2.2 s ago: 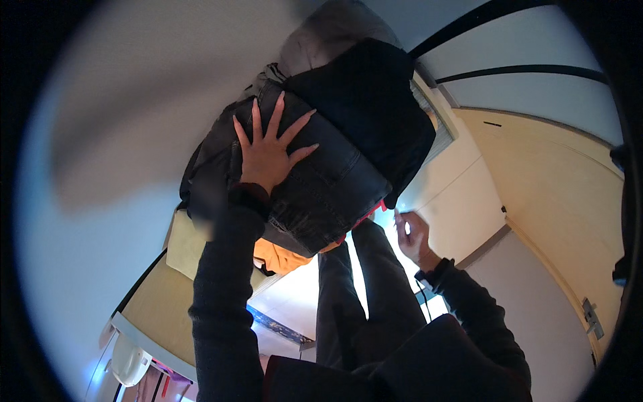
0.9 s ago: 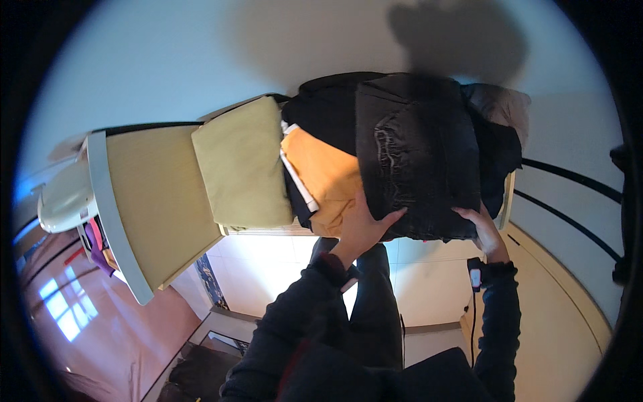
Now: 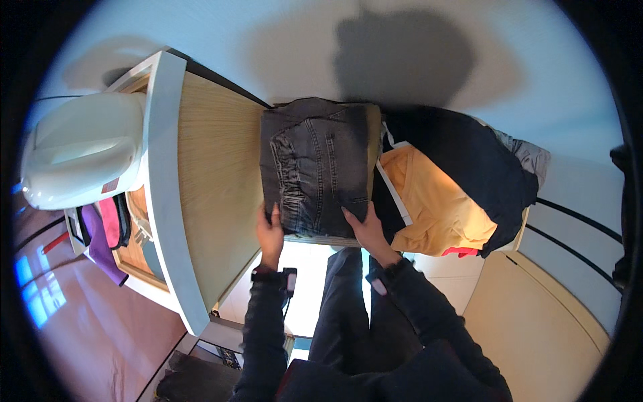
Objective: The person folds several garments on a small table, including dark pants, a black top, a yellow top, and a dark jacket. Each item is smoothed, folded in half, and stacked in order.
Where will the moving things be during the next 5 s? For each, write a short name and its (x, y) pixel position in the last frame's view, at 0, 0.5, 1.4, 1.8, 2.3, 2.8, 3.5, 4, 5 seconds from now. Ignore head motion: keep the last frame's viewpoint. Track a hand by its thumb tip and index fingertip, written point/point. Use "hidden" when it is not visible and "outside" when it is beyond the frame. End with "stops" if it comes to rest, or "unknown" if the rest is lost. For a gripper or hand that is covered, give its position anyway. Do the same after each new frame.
dark gray denim pants: (315, 169) (312, 171) (315, 166) (314, 163) (320, 157) stops
black top: (472, 156) (472, 156) (472, 156) (472, 156) (472, 156) (472, 156) (522, 194) (514, 197) (555, 226)
left hand: (275, 205)/(269, 198) (268, 210)/(255, 207) (317, 218)/(302, 200) (308, 210)/(285, 191) (317, 137)/(292, 115) (319, 182)/(302, 158) (483, 218)/(502, 199) (490, 211)/(488, 206) (508, 229)/(527, 212)
right hand: (343, 210)/(357, 195) (341, 223)/(358, 216) (350, 131)/(372, 118) (323, 200)/(327, 162) (323, 225)/(321, 189) (341, 219)/(347, 195) (498, 222)/(501, 220) (501, 229)/(497, 233) (500, 238)/(519, 227)

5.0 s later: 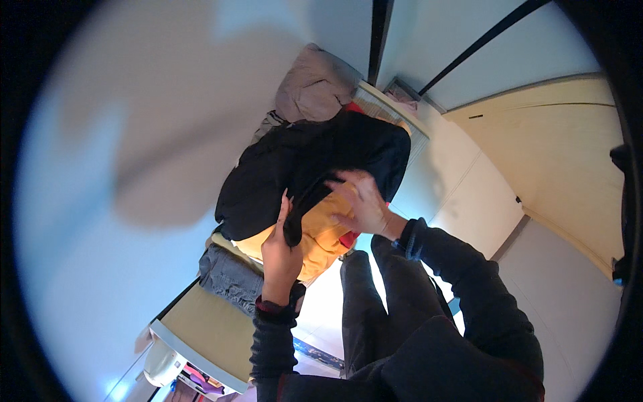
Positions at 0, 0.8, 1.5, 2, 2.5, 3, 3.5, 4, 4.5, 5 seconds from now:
black top: (306, 166) (213, 336) outside outside outside outside (258, 399) (263, 398) outside outside
left hand: (295, 226)/(286, 193) outside/(183, 401) outside outside outside outside outside outside outside outside
right hand: (334, 209)/(332, 181) (241, 337)/(211, 332) outside outside outside outside outside/(237, 399) outside outside outside

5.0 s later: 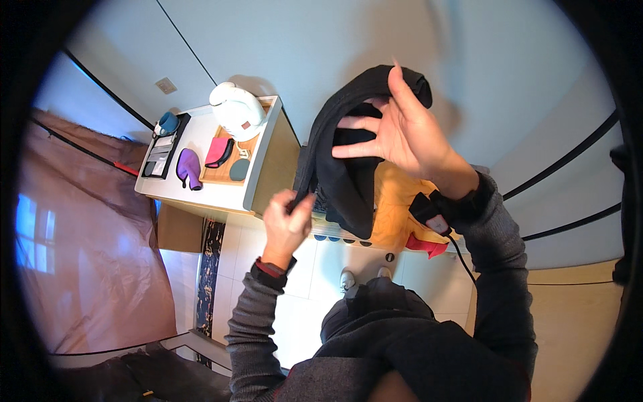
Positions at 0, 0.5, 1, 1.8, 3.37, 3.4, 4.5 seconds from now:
black top: (342, 166) (335, 143) (360, 154) (350, 155) (404, 200) (397, 199) (411, 196)
left hand: (304, 204)/(313, 196) (335, 180)/(301, 170) (309, 203)/(308, 198) (277, 229)/(260, 240) (451, 277)/(449, 271) (452, 276)/(451, 269) (453, 238)/(453, 233)
right hand: (396, 65)/(345, 72) (358, 97)/(362, 77) (414, 67)/(375, 53) (401, 47)/(393, 78) (475, 182)/(474, 179) (473, 184)/(474, 181) (458, 215)/(444, 225)

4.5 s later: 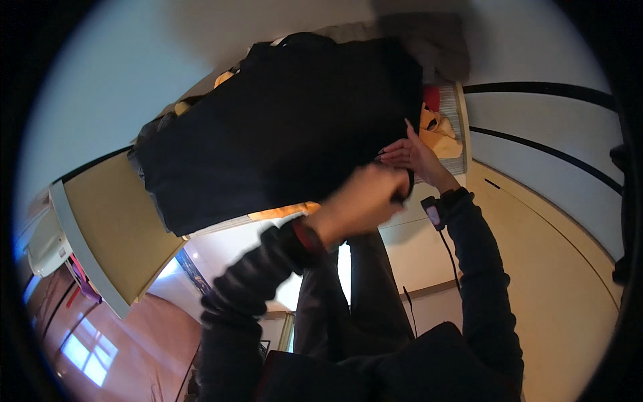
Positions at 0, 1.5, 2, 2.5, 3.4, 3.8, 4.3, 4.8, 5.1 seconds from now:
black top: (291, 136) (302, 114) (298, 116) (289, 125) (195, 151) (205, 159) (206, 162) (218, 159) (216, 159)
left hand: (397, 211)/(399, 197) (296, 111)/(274, 98) (335, 157)/(327, 130) (375, 108)/(371, 79) (182, 181)/(223, 144) (222, 162)/(227, 152) (215, 123)/(209, 118) (290, 70)/(284, 63) (291, 54)/(278, 53)
right hand: (411, 126)/(386, 149) (364, 99)/(380, 82) (376, 135)/(388, 107) (412, 104)/(425, 113) (234, 179)/(230, 112) (246, 117)/(231, 99) (315, 79)/(324, 88) (306, 122)/(319, 120) (312, 136)/(325, 133)

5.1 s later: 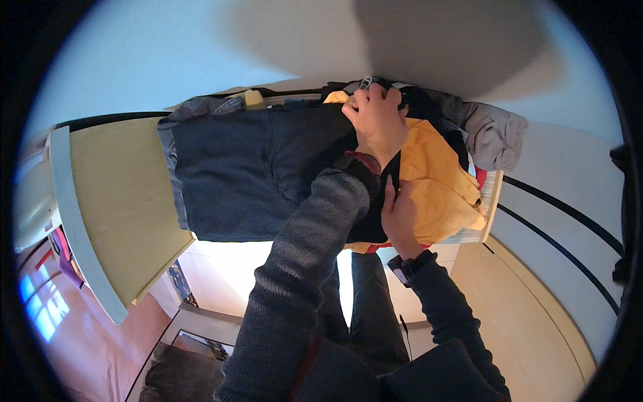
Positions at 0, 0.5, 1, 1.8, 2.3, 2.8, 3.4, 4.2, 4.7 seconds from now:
black top: (281, 173) (287, 172) (290, 174) (288, 171) (288, 174) (287, 171) (281, 174) (281, 171) (260, 174)
left hand: (407, 106)/(395, 96) (278, 119)/(270, 127) (272, 115)/(256, 117) (296, 212)/(288, 218) (310, 227)/(304, 226) (302, 215)/(286, 223) (334, 162)/(313, 134) (330, 175)/(304, 150) (255, 200)/(282, 172)
right hand: (387, 185)/(397, 185) (343, 141)/(352, 109) (346, 134)/(357, 102) (392, 201)/(398, 202) (389, 202)/(392, 200) (379, 213)/(381, 211) (384, 107)/(393, 103) (384, 196)/(394, 200) (318, 228)/(325, 197)

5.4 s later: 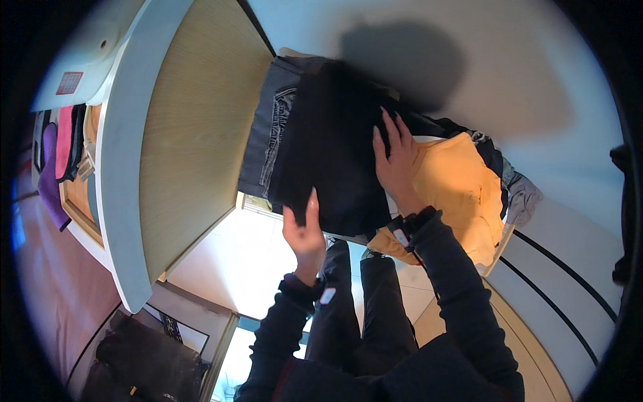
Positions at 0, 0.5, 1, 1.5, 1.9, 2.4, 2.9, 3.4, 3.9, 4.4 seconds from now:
black top: (334, 151) (331, 155) (330, 153) (330, 157) (347, 213) (291, 166) (314, 148) (315, 144) (314, 131) (323, 129)
left hand: (314, 202)/(304, 186) (294, 207)/(297, 214) (336, 217)/(332, 209) (344, 219)/(360, 209) (344, 283)/(352, 272) (288, 260)/(284, 236) (290, 207)/(286, 196) (278, 194)/(267, 195) (304, 175)/(296, 152) (369, 195)/(361, 180)
right hand: (373, 137)/(382, 113) (397, 150)/(408, 147) (364, 186)/(363, 182) (393, 149)/(379, 153) (408, 161)/(392, 156) (353, 84)/(341, 74) (364, 99)/(370, 81) (367, 101)/(391, 82) (323, 169)/(337, 138) (410, 181)/(419, 172)

